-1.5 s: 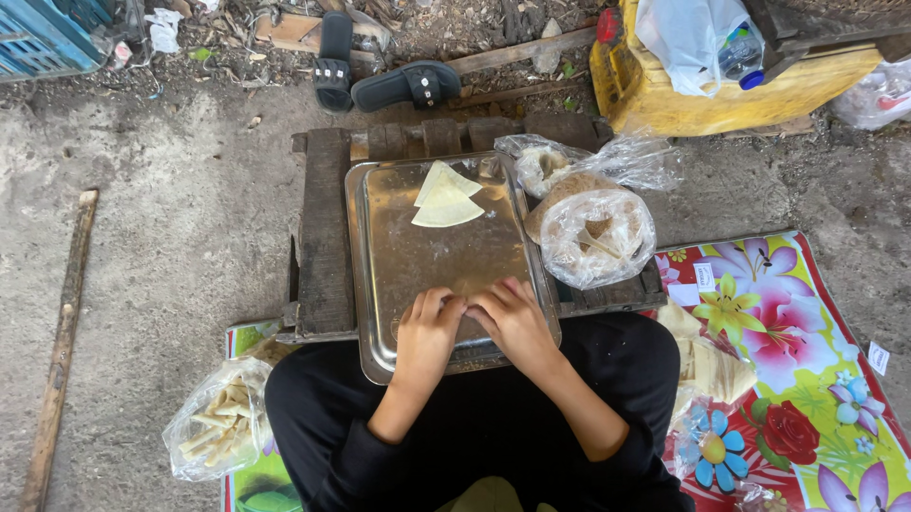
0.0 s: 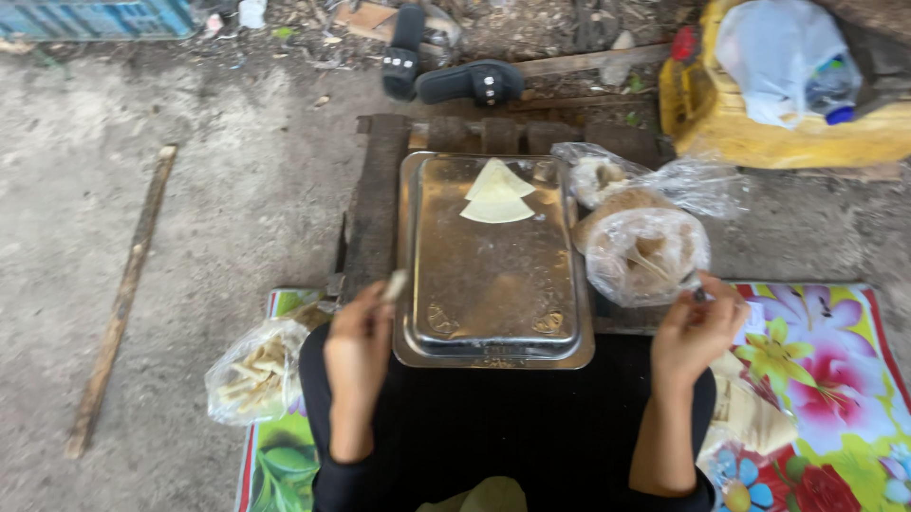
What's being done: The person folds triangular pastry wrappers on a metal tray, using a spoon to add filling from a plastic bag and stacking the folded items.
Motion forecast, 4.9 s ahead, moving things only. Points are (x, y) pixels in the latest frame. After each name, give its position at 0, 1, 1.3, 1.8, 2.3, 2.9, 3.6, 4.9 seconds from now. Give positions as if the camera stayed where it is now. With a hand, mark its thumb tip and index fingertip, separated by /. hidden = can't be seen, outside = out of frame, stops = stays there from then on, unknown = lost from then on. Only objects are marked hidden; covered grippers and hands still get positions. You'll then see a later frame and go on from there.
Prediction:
triangular pastry wrapper: (497, 206) (513, 202) (512, 193) (492, 297) (465, 299) (491, 310) (493, 309) (497, 314)
small white spoon: (648, 265) (651, 275) (656, 263) (661, 260) (658, 272) (579, 308) (500, 316) (644, 268)
left hand: (385, 311)/(376, 293) (494, 205)/(474, 186) (490, 188)/(481, 183) (473, 294)/(465, 278) (446, 301)/(440, 282) (473, 321)/(468, 295) (455, 315)/(467, 294) (479, 336)/(484, 321)
right hand: (690, 297)/(700, 280) (641, 283)/(650, 271) (679, 277)/(679, 269) (683, 284)/(683, 268) (701, 297)/(691, 292) (627, 329)/(616, 320) (542, 347)/(537, 338) (644, 308)/(677, 280)

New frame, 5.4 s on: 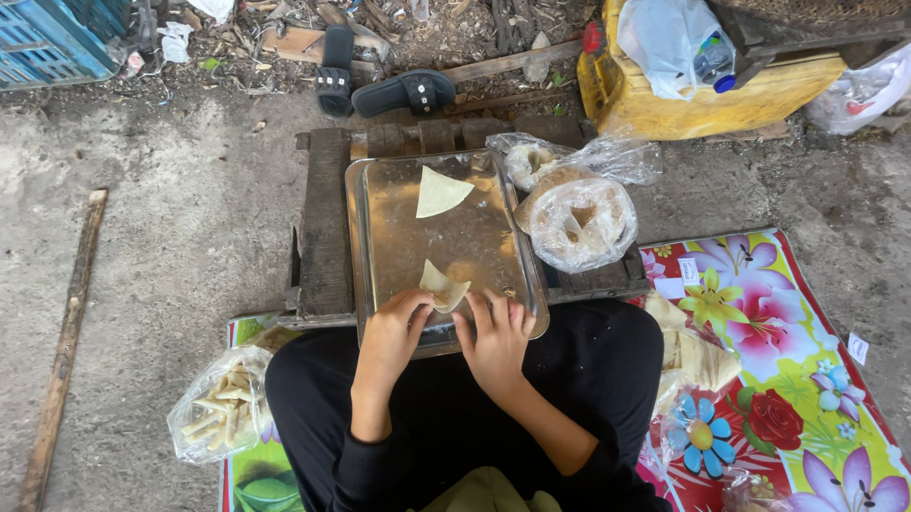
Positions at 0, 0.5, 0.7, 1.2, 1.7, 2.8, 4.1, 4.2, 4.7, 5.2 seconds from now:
triangular pastry wrapper: (443, 289) (435, 287) (437, 285) (436, 275) (433, 274) (433, 267) (432, 253) (430, 255) hidden hidden
left hand: (430, 306)/(428, 299) (429, 304)/(428, 297) (426, 299)/(424, 283) (429, 287)/(428, 281) (421, 298)/(426, 283) (425, 284)/(427, 270) (436, 265)/(420, 233) (428, 262)/(417, 235) (206, 411)/(172, 410) (437, 236)/(437, 222)
right hand: (455, 316)/(471, 293) (445, 317)/(447, 300) (444, 292)/(447, 286) (436, 291)/(445, 286) (440, 291)/(443, 281) (437, 283)/(437, 273) (525, 239)/(524, 217) (562, 248)/(570, 222) (621, 243)/(620, 231) (583, 248)/(602, 238)

